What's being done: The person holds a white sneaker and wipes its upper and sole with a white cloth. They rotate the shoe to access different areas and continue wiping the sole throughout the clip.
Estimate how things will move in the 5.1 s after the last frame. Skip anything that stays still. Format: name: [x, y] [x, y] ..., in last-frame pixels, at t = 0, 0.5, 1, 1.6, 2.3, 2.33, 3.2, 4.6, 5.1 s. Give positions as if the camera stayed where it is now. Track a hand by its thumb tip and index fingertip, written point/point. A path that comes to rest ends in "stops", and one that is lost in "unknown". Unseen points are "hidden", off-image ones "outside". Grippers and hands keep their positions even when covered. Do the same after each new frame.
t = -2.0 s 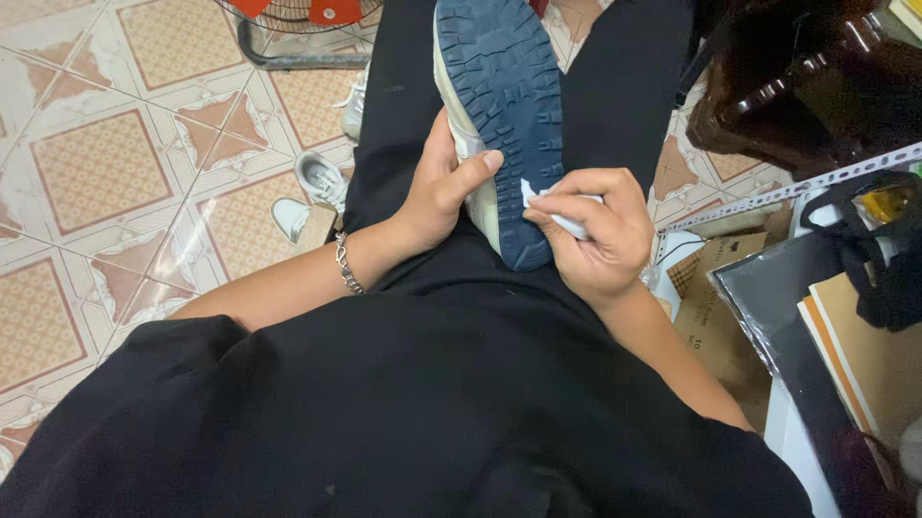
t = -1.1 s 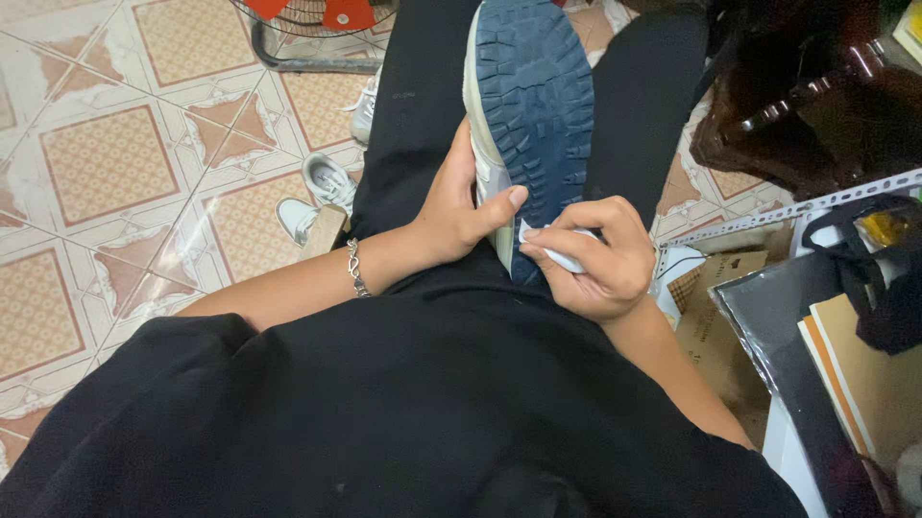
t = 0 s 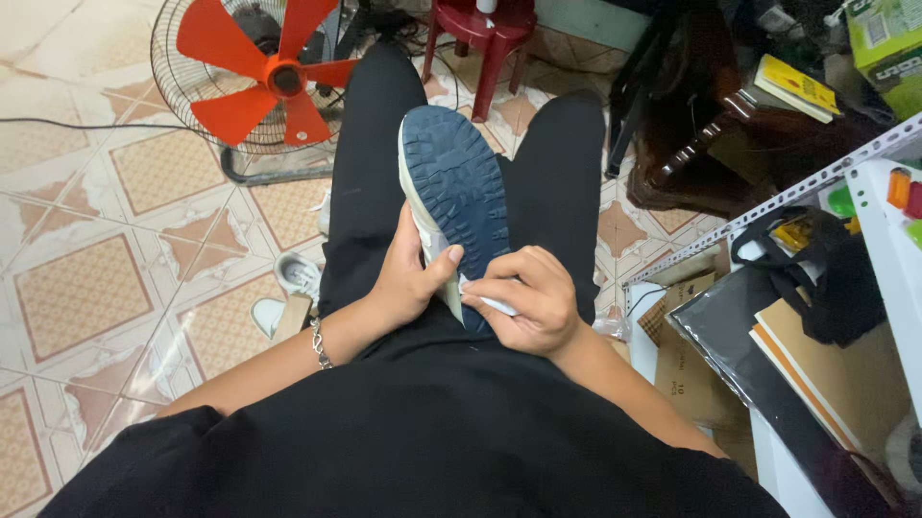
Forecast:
small white cloth: [487, 298] [488, 300] [486, 301] [503, 294] [509, 287] [509, 287] [503, 295] [524, 264] [534, 253]
left hand: [457, 249]/[432, 183] [464, 248]/[437, 180] [459, 247]/[434, 179] [461, 245]/[425, 173] [464, 248]/[429, 173] [463, 247]/[428, 173] [469, 253]/[446, 192] [463, 245]/[418, 171] [461, 244]/[417, 169]
right hand: [466, 284]/[467, 289] [468, 285]/[468, 291] [464, 285]/[465, 291] [482, 275]/[483, 283] [483, 265]/[486, 269] [483, 264]/[485, 268] [469, 272]/[471, 277] [488, 243]/[495, 247] [505, 231]/[508, 234]

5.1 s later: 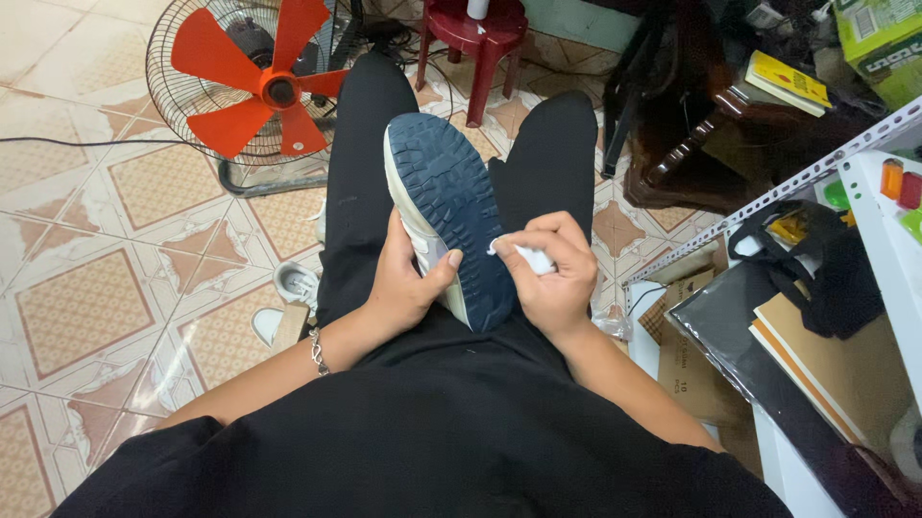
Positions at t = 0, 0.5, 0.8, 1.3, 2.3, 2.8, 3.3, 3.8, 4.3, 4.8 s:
small white cloth: [527, 258] [527, 261] [533, 256] [526, 264] [553, 239] [551, 241] [502, 271] [518, 258] [519, 257] [503, 268]
left hand: [456, 253]/[411, 183] [456, 255]/[410, 181] [456, 259]/[418, 188] [457, 260]/[421, 189] [454, 258]/[429, 198] [458, 257]/[424, 187] [457, 254]/[409, 184] [455, 253]/[430, 197] [456, 251]/[424, 190] [457, 257]/[410, 182]
right hand: [498, 237]/[502, 240] [496, 241]/[501, 243] [505, 235]/[509, 239] [493, 245]/[499, 245] [534, 218]/[538, 236] [523, 224]/[536, 233] [481, 256]/[482, 255] [498, 240]/[500, 243] [497, 240]/[498, 239] [480, 257]/[483, 251]

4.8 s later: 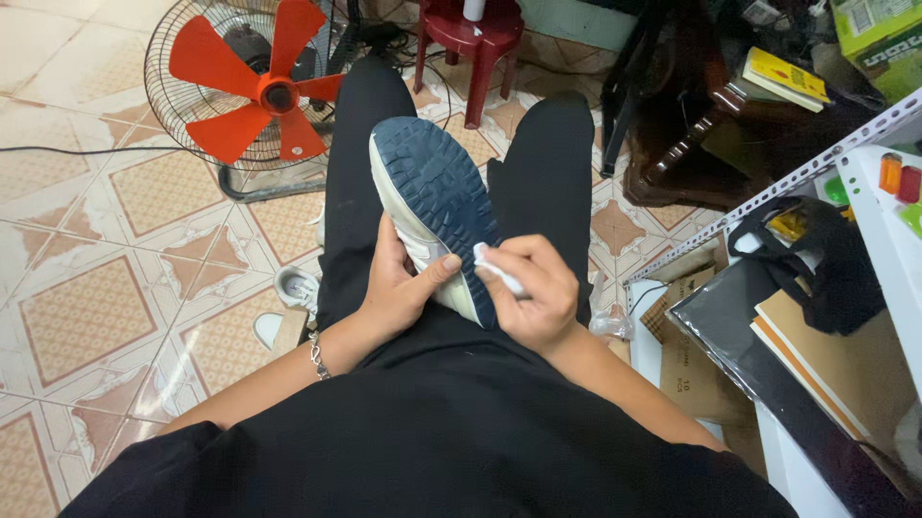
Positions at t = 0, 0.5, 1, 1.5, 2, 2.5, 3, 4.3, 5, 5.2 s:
small white cloth: [498, 269] [494, 264] [513, 242] [496, 256] [492, 264] [498, 254] [508, 245] [521, 252] [517, 257] [496, 274]
left hand: [454, 259]/[406, 185] [458, 264]/[405, 187] [465, 273]/[420, 194] [463, 272]/[413, 191] [464, 273]/[411, 190] [464, 267]/[414, 187] [461, 270]/[416, 191] [470, 276]/[430, 198] [468, 275]/[428, 197] [466, 273]/[421, 193]
right hand: [476, 259]/[478, 252] [484, 259]/[480, 254] [505, 236]/[500, 228] [484, 258]/[480, 249] [480, 261]/[475, 257] [488, 251]/[484, 247] [502, 239]/[495, 236] [501, 241]/[506, 238] [496, 245]/[502, 244] [480, 266]/[479, 262]

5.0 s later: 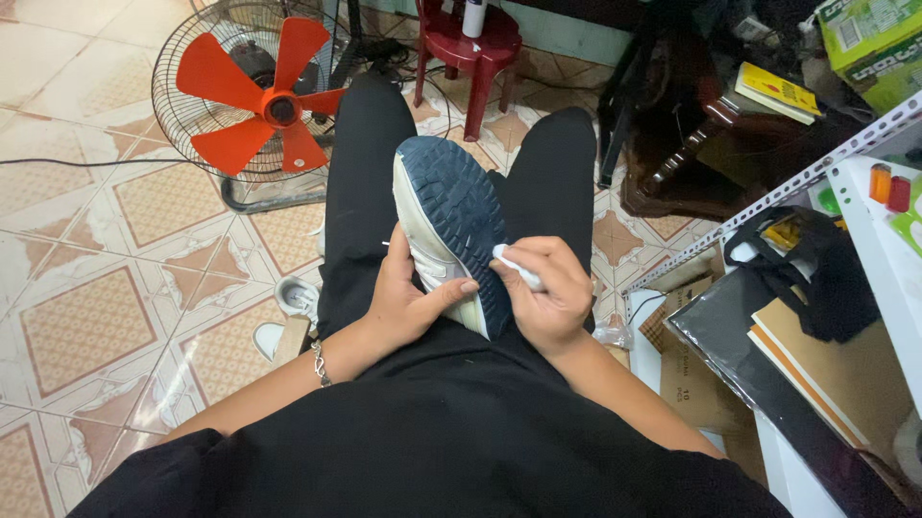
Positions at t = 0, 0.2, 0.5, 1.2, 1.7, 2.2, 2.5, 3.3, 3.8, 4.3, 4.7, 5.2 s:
small white cloth: [516, 265] [495, 281] [504, 267] [490, 266] [497, 257] [494, 261] [505, 252] [495, 259] [499, 255] [508, 250] [509, 249] [496, 258]
right hand: [495, 253]/[502, 252] [480, 273]/[479, 269] [494, 256]/[491, 255] [490, 260]/[484, 263] [501, 250]/[491, 256] [493, 255]/[486, 261] [504, 245]/[500, 249] [496, 254]/[489, 259] [496, 247]/[489, 250] [502, 242]/[495, 243] [502, 242]/[495, 241] [489, 261]/[486, 251]

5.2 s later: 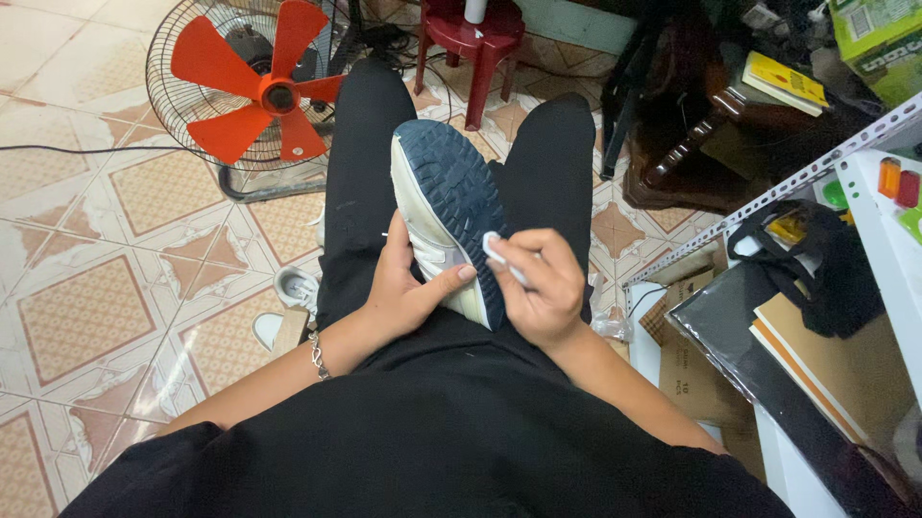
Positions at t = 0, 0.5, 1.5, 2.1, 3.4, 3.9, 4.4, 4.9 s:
small white cloth: [498, 250] [490, 266] [497, 249] [489, 260] [486, 262] [484, 265] [489, 256] [501, 245]
right hand: [492, 254]/[488, 243] [483, 266]/[478, 259] [496, 244]/[488, 245] [486, 257]/[480, 259] [485, 260]/[478, 259] [482, 263]/[475, 263] [491, 254]/[483, 254] [500, 240]/[491, 241]

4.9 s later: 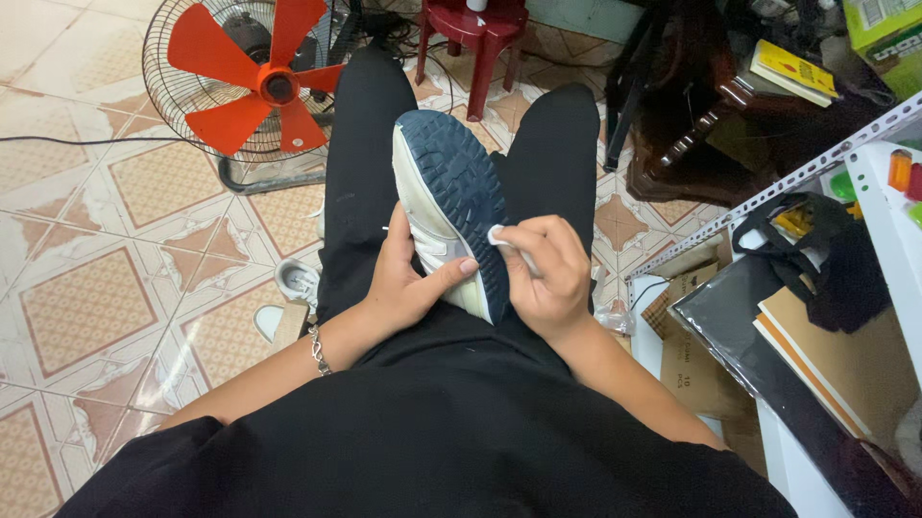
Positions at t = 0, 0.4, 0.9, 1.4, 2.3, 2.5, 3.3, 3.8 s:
right hand: [502, 234]/[492, 234] [500, 235]/[491, 235] [505, 233]/[494, 233] [497, 239]/[487, 240] [491, 249]/[480, 249] [502, 232]/[491, 233] stops

